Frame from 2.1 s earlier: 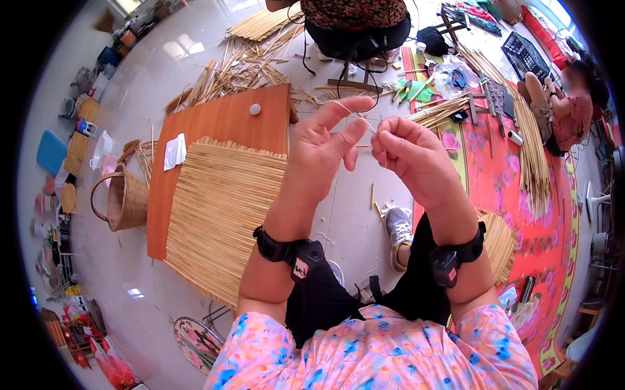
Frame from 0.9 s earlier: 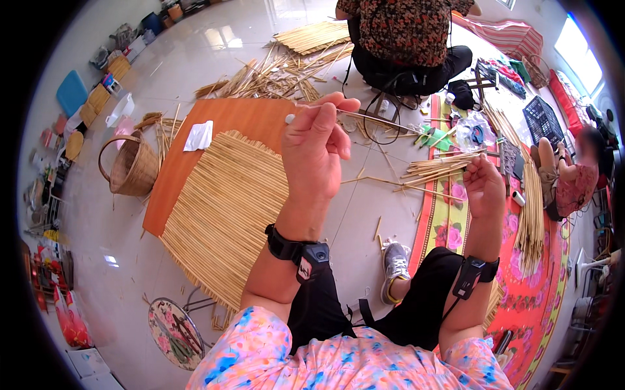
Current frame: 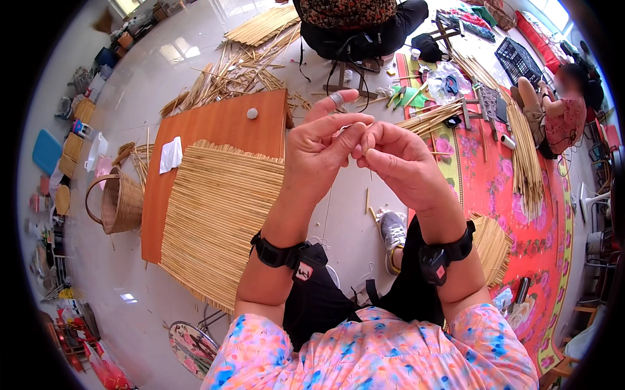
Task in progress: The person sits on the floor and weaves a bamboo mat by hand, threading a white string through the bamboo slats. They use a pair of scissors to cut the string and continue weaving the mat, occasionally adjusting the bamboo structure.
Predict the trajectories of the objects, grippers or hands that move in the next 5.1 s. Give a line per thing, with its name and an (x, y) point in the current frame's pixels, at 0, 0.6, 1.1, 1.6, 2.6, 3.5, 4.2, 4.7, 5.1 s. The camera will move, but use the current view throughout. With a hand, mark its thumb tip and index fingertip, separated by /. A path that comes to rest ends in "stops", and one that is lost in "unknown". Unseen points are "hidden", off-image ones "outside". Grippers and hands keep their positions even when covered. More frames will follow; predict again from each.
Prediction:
white string: (362, 136) (364, 126) (341, 154) (339, 150) (359, 128) hidden hidden hidden hidden
long metal needle: (370, 171) (379, 166) hidden hidden (389, 156) hidden hidden hidden hidden
left hand: (358, 125)/(368, 116) (343, 119)/(361, 111) (302, 128)/(322, 123) (315, 133)/(325, 133) (356, 127)/(346, 87) (360, 136)/(354, 131) (353, 132)/(346, 134) (330, 123)/(329, 125) (331, 125)/(326, 130)
right hand: (370, 151)/(366, 149) (382, 143)/(375, 143) (352, 163)/(349, 160) (351, 161)/(350, 160) (384, 134)/(380, 126) (362, 132)/(366, 131) (362, 127)/(360, 131) (338, 154)/(341, 153) (342, 149)/(344, 148)

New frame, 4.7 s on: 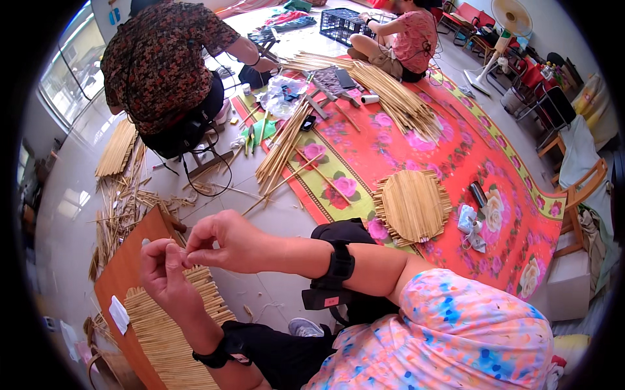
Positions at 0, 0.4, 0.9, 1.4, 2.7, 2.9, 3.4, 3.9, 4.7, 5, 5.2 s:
left hand: (168, 244)/(169, 246) (171, 245)/(172, 250) (181, 238)/(182, 239) (187, 237)/(185, 237) (193, 238)/(190, 241) (194, 237)/(191, 240) (193, 239)/(191, 240) (192, 236)/(189, 238) (193, 232)/(194, 234) (185, 235)/(193, 235) (194, 234)/(202, 237)
right hand: (191, 261)/(195, 256) (190, 256)/(194, 251) (202, 251)/(199, 245) (204, 240)/(200, 233) (205, 240)/(201, 232) (204, 240)/(202, 232) (203, 241)/(201, 232) (204, 240)/(200, 232) (202, 242)/(199, 234) (204, 225)/(200, 218) (202, 226)/(196, 221)

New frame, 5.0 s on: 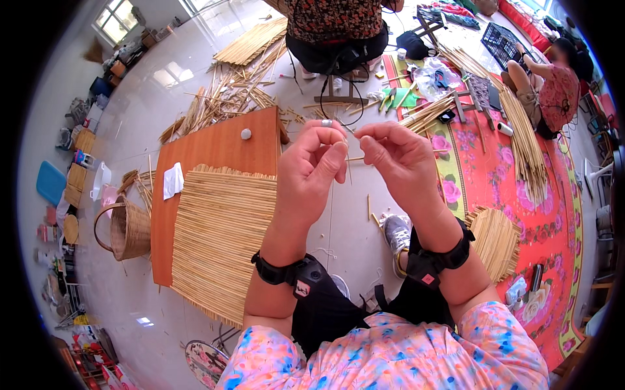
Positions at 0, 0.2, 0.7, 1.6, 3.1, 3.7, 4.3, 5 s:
white string: (349, 139) (356, 143) (359, 145) (360, 142) (332, 139) (223, 174) (149, 289) (240, 267)
long metal needle: (350, 168) (355, 174) (356, 178) (355, 170) (288, 128) (138, 140) (60, 319) hidden
left hand: (342, 141)/(345, 147) (352, 147)/(354, 154) (357, 150)/(359, 156) (352, 146)/(359, 154) (310, 136)/(309, 132) (123, 140)/(135, 136) unknown
right hand: (360, 144)/(357, 136) (364, 144)/(357, 137) (362, 146)/(361, 147) (382, 127)/(367, 124) (350, 135)/(348, 139) (266, 185)/(272, 195) (258, 237)/(264, 251) (345, 222)/(350, 232)

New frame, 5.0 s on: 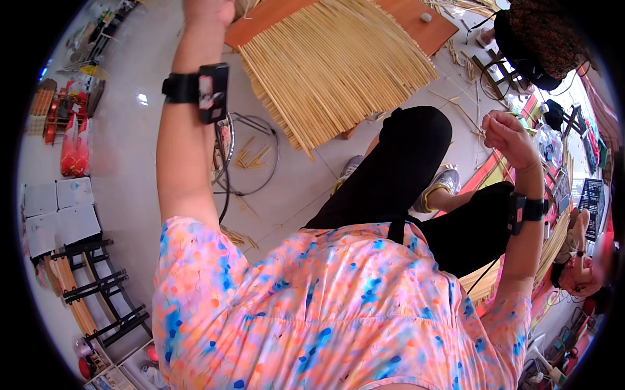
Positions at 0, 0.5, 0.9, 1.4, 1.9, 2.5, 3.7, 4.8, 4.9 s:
white string: (423, 51) (432, 90) (423, 80) (447, 67) (440, 18) (438, 53) (475, 56) (483, 58) (483, 58)
left hand: outside (275, 117)/(263, 111) (295, 125)/(301, 130) (301, 106)/(295, 94) (434, 0)/outside (433, 90)/(436, 80) (464, 47)/(467, 51) (476, 71)/(481, 56) (476, 71)/(482, 54)
right hand: (491, 117)/(485, 126) (458, 87)/(449, 93) (458, 80)/(445, 85) (481, 77)/(472, 77) (458, 21)/(451, 21) (464, 38)/(456, 38) (479, 63)/(481, 60) stops

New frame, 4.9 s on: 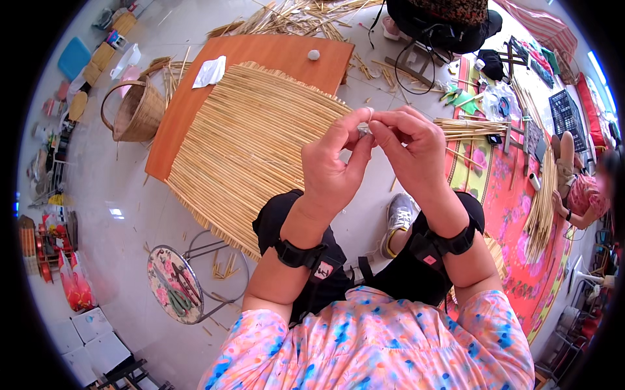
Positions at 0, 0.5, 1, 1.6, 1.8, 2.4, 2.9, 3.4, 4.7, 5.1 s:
white string: (370, 112) (371, 120) (364, 134) (362, 138) (364, 136) (361, 139) (373, 149) (378, 158) (355, 141) (360, 135)
left hand: (368, 134)/(367, 108) (355, 127)/(354, 120) (358, 127)/(357, 122) (355, 131)/(360, 122) (348, 139)/(356, 123) (356, 138)/(354, 141) (368, 148)/(369, 140) (372, 158)/(376, 150) (350, 131)/(349, 129) (358, 132)/(353, 126)
right hand: (372, 126)/(370, 116) (378, 126)/(378, 127) (367, 136)/(365, 141) (366, 141)/(364, 146) (369, 141)/(368, 144) (366, 144)/(366, 145) (374, 151)/(372, 156) (383, 155)/(378, 162) (357, 149)/(360, 142) (361, 140)/(363, 129)

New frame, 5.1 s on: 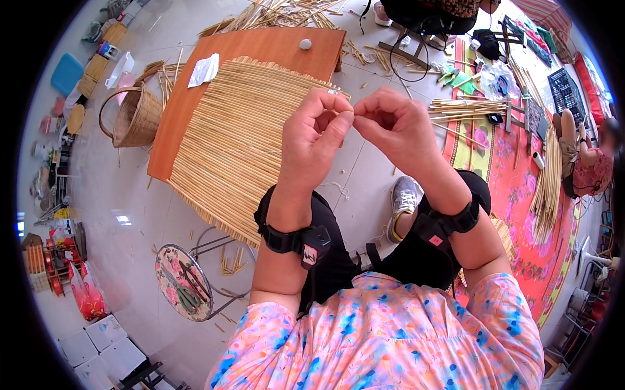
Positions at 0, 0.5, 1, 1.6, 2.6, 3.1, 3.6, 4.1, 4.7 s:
white string: (353, 115) (359, 105) (357, 106) (350, 108) (353, 115) (358, 108) (329, 101) (214, 158) (291, 167)
left hand: (350, 112)/(345, 107) (354, 110)/(355, 107) (357, 111)/(352, 106) (345, 108)/(342, 106) (344, 114)/(339, 113) (357, 114)/(356, 111) (323, 105)/(326, 105) (163, 136)/(162, 139) (289, 166)/(292, 168)
right hand: (355, 121)/(356, 110) (362, 108)/(361, 103) (362, 107)/(361, 101) (356, 115)/(358, 110) (361, 116)/(363, 114) (365, 110)/(365, 111) (361, 92)/(352, 91) (356, 102)/(350, 98) (345, 152)/(342, 148)

